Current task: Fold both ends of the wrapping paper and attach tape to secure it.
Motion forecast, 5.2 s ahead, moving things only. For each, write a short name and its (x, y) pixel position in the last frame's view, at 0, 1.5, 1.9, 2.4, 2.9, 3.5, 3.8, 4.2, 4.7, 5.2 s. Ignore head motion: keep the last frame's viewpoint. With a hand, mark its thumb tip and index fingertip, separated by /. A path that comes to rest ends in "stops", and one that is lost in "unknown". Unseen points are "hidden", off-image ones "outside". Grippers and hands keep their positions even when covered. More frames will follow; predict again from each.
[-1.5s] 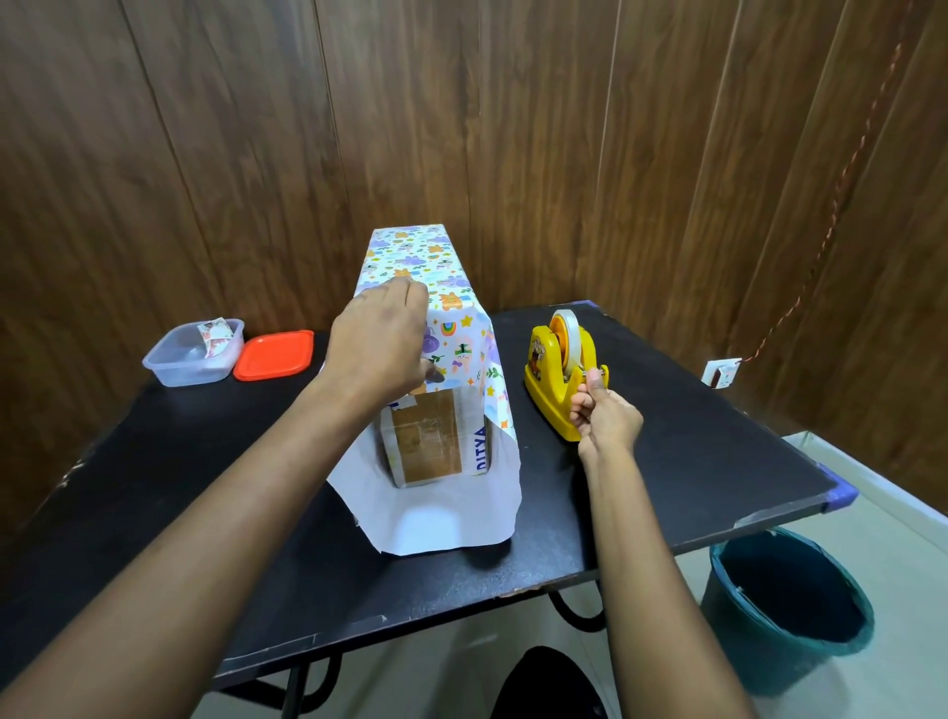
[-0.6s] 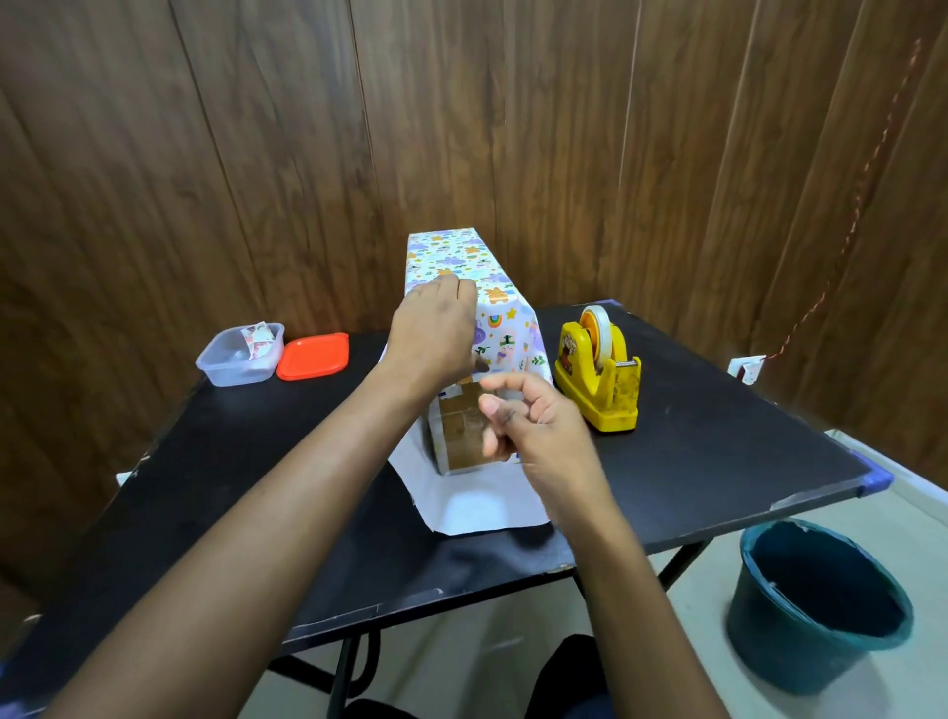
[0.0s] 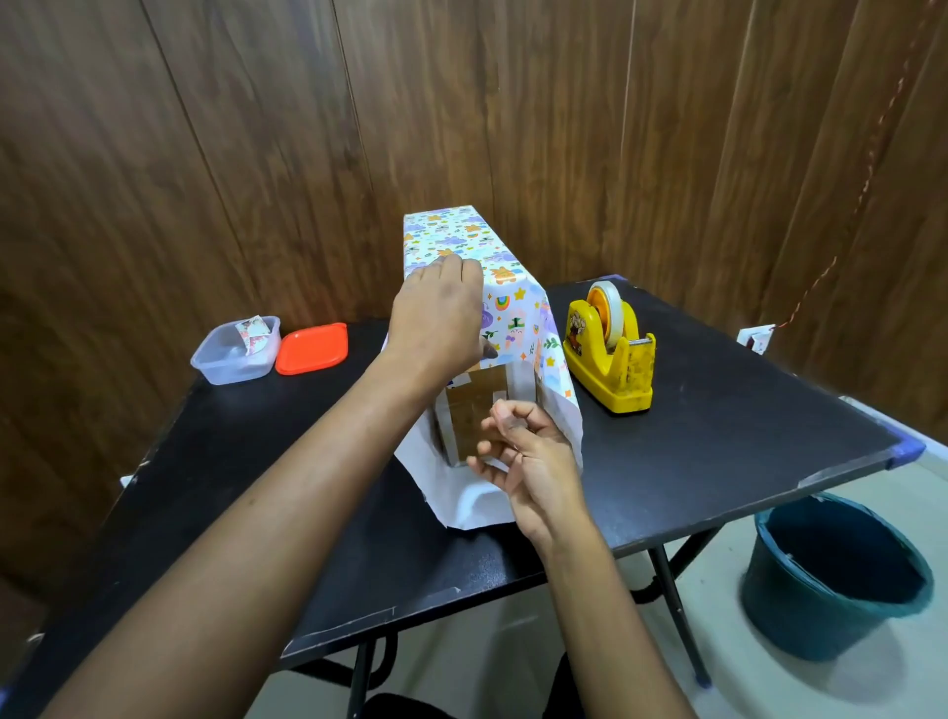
box wrapped in patterned gift paper: (481, 334) (486, 322) (492, 341) (489, 316) (489, 316) (489, 316) (489, 316) (476, 330) stops
piece of clear tape: hidden hidden hidden hidden (636, 329) (638, 345) (641, 353) (503, 325) (465, 382) (442, 375)
left hand: (500, 336)/(471, 271) (497, 341)/(471, 269) (514, 320)/(500, 248) (638, 268)/(644, 261) (627, 275)/(639, 267) (602, 253)/(609, 246) (514, 264)/(506, 236) (439, 349)/(430, 257) (474, 342)/(435, 263) (427, 345)/(436, 260)
right hand: (491, 406)/(491, 411) (486, 389)/(496, 408) (613, 303)/(615, 318) (613, 323)/(631, 340) (641, 332)/(643, 336) (638, 341)/(634, 359) (636, 360)/(637, 364) (505, 320)/(504, 332) (470, 385)/(465, 396) (444, 372)/(439, 389)

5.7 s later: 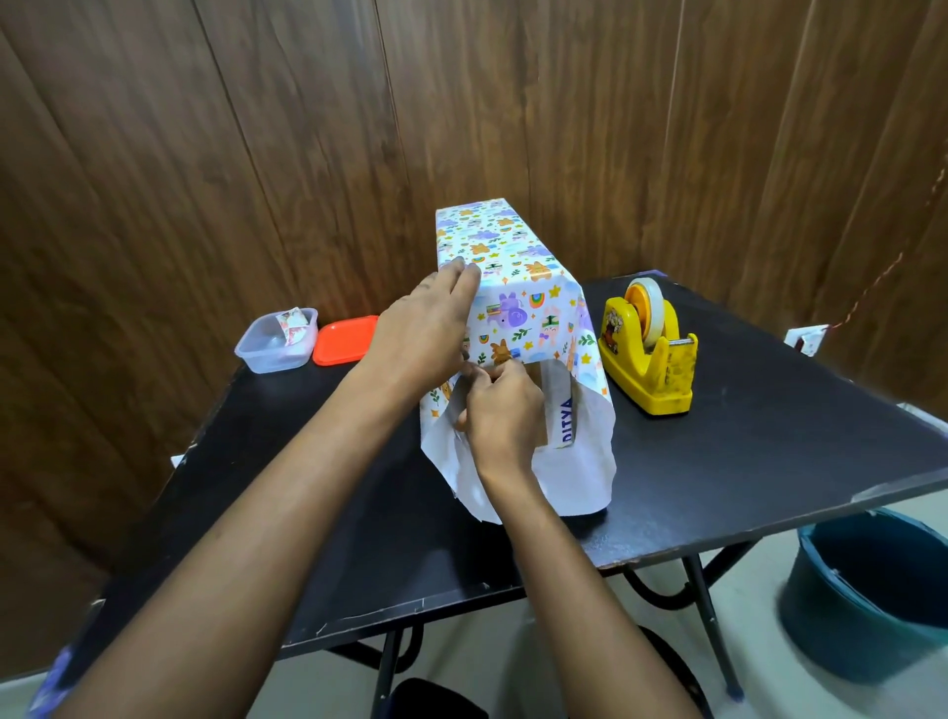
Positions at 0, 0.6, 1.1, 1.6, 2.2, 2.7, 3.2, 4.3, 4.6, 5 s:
box wrapped in patterned gift paper: (507, 326) (507, 328) (512, 330) (491, 347) (491, 362) (501, 362) (495, 316) (476, 322) (480, 320) (491, 326)
left hand: (466, 337)/(473, 253) (460, 337)/(470, 256) (495, 277)/(471, 261) (416, 356)/(427, 342) (414, 397)/(437, 399) (415, 362)/(432, 368) (471, 434)/(493, 424) (447, 282)/(469, 241) (471, 282)/(468, 256) (517, 285)/(522, 255)
right hand: (482, 358)/(489, 367) (484, 403)/(502, 440) (599, 248)/(592, 286) (455, 252)/(453, 287) (522, 319)/(511, 331) (593, 351)/(579, 371) (506, 245)/(508, 251) (490, 308)/(463, 261) (485, 272)/(478, 253) (539, 377)/(525, 297)

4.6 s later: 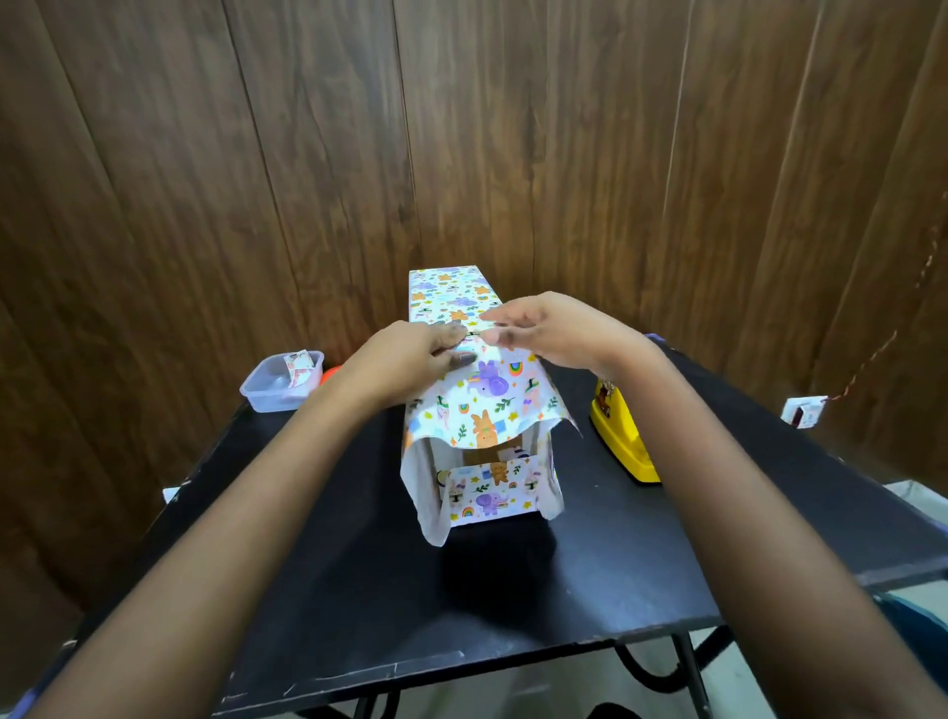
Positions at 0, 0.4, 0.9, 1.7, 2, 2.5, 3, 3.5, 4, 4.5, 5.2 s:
box wrapped in patterned gift paper: (471, 385) (478, 389) (477, 388) (487, 392) (488, 390) (488, 386) (486, 389) (489, 383) (493, 384) (500, 389) (491, 381)
left hand: (468, 346)/(467, 320) (510, 352)/(518, 323) (509, 362)/(528, 320) (503, 365)/(537, 315) (509, 356)/(535, 317) (524, 346)/(552, 335) (521, 346)/(549, 347) (532, 347)/(545, 348) (563, 358)/(569, 349) (584, 397)/(566, 345) (507, 438)/(517, 409)
right hand: (481, 338)/(477, 319) (525, 443)/(514, 367) (560, 430)/(554, 369) (536, 360)/(556, 347) (524, 355)/(542, 376) (547, 382)/(558, 366) (573, 399)/(573, 353) (584, 393)/(558, 375) (577, 395)/(568, 351) (562, 387)/(543, 362) (570, 364)/(540, 363)

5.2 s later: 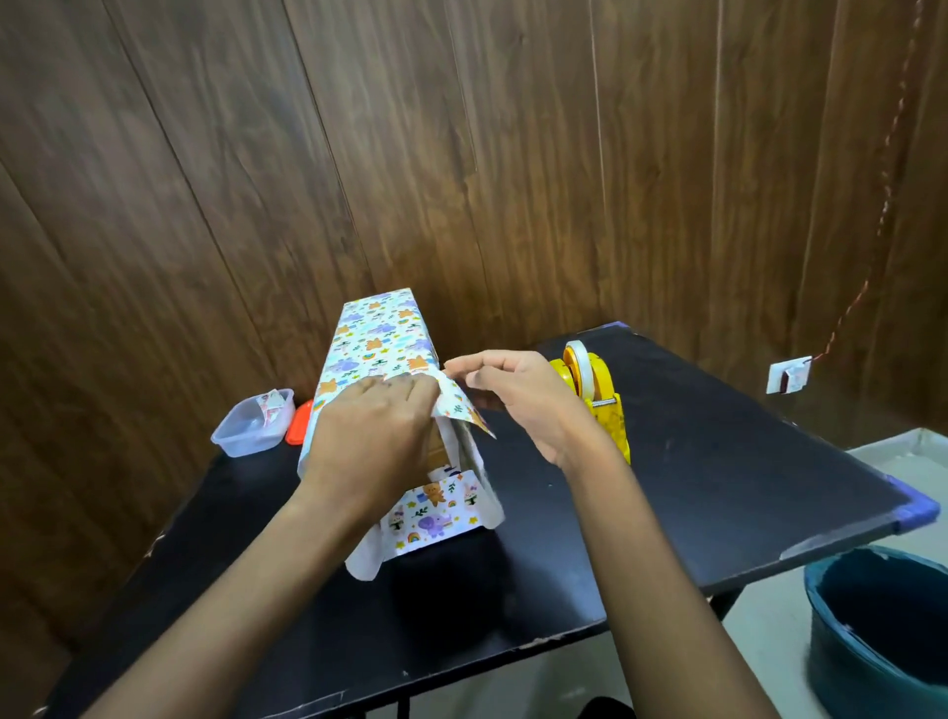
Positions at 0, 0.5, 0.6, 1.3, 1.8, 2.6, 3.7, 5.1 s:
box wrapped in patterned gift paper: (393, 403) (400, 411) (401, 409) (398, 413) (376, 413) (374, 407) (339, 418) (377, 406)
left hand: (415, 457)/(413, 428) (414, 423)/(400, 415) (400, 413)/(399, 416) (374, 419)/(391, 394) (458, 395)/(423, 394) (383, 426)/(381, 462) (288, 412)/(316, 381) (365, 400)/(371, 340)
right hand: (474, 374)/(444, 378) (460, 378)/(451, 348) (465, 377)/(451, 346) (455, 417)/(429, 366) (453, 383)/(420, 374) (390, 407)/(372, 379) (292, 481)/(326, 420) (368, 452)/(406, 392)

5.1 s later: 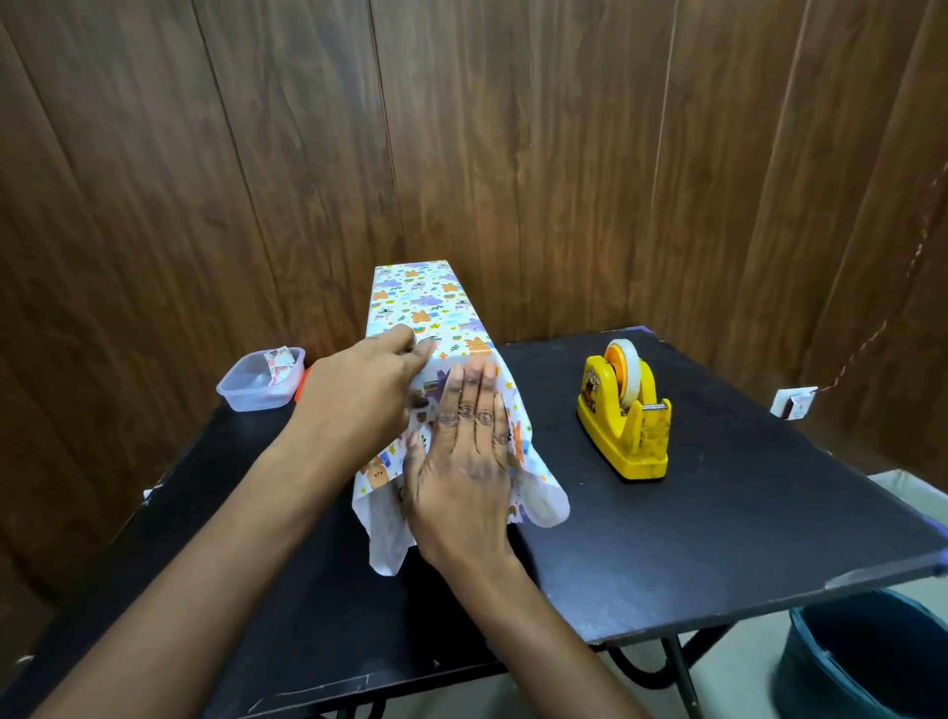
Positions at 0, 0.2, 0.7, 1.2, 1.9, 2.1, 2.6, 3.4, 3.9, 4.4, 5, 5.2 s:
piece of clear tape: hidden hidden hidden hidden hidden hidden hidden hidden (642, 366) (646, 404) stops
left hand: (424, 370)/(437, 306) (420, 380)/(429, 317) (417, 376)/(431, 320) (467, 368)/(466, 307) (466, 376)/(457, 314) (468, 379)/(456, 316) (471, 395)/(457, 336) (472, 411)/(453, 351) (477, 406)/(457, 343) (476, 403)/(457, 344) (471, 399)/(457, 342) (472, 396)/(457, 339)
right hand: (424, 425)/(470, 367) (424, 431)/(478, 377) (425, 450)/(457, 392) (444, 486)/(461, 417) (607, 381)/(577, 370) (490, 394)/(521, 362) (491, 390)/(510, 398) (626, 393)/(638, 389) (644, 373)/(638, 373) (642, 402)/(637, 422) (655, 402)/(637, 425) (654, 407)/(639, 425)

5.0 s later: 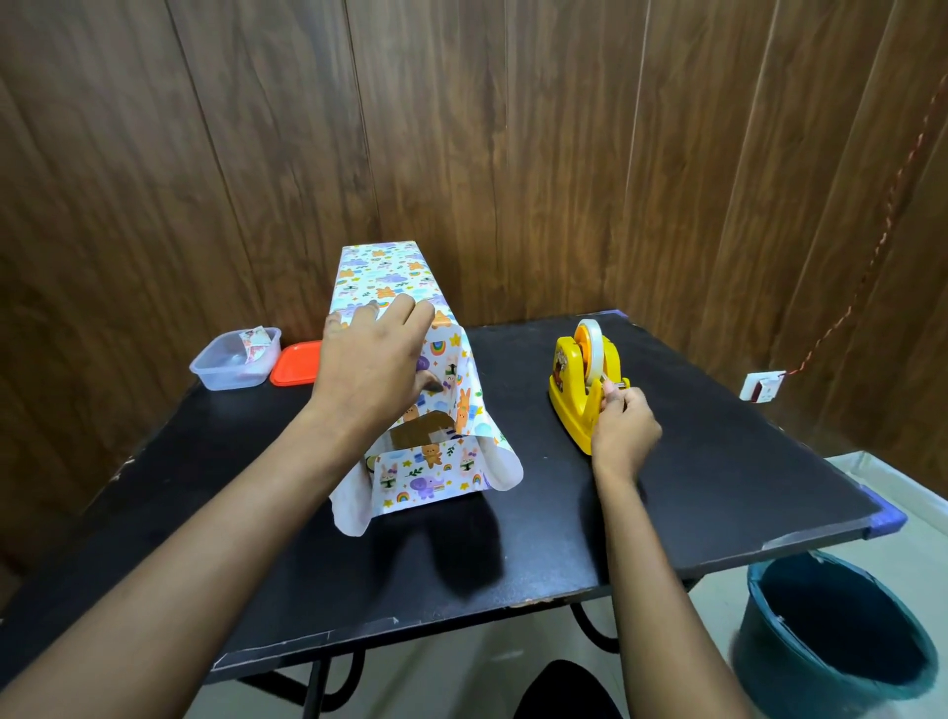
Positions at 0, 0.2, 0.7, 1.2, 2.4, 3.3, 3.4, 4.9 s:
piece of clear tape: (607, 383) (609, 385) (609, 389) (532, 364) (412, 410) (408, 434) hidden hidden
left hand: (432, 373)/(418, 318) (433, 370)/(419, 315) (438, 370)/(423, 311) (427, 377)/(423, 308) (422, 379)/(421, 314) (421, 380)/(422, 309) (421, 378)/(420, 307) (445, 377)/(435, 295)
right hand: (614, 379)/(597, 401) (613, 384)/(597, 401) (609, 389)/(599, 396) (540, 362)/(522, 359) (407, 407)/(409, 433) (412, 443)/(425, 451) (420, 464)/(420, 457) (596, 372)/(612, 370)

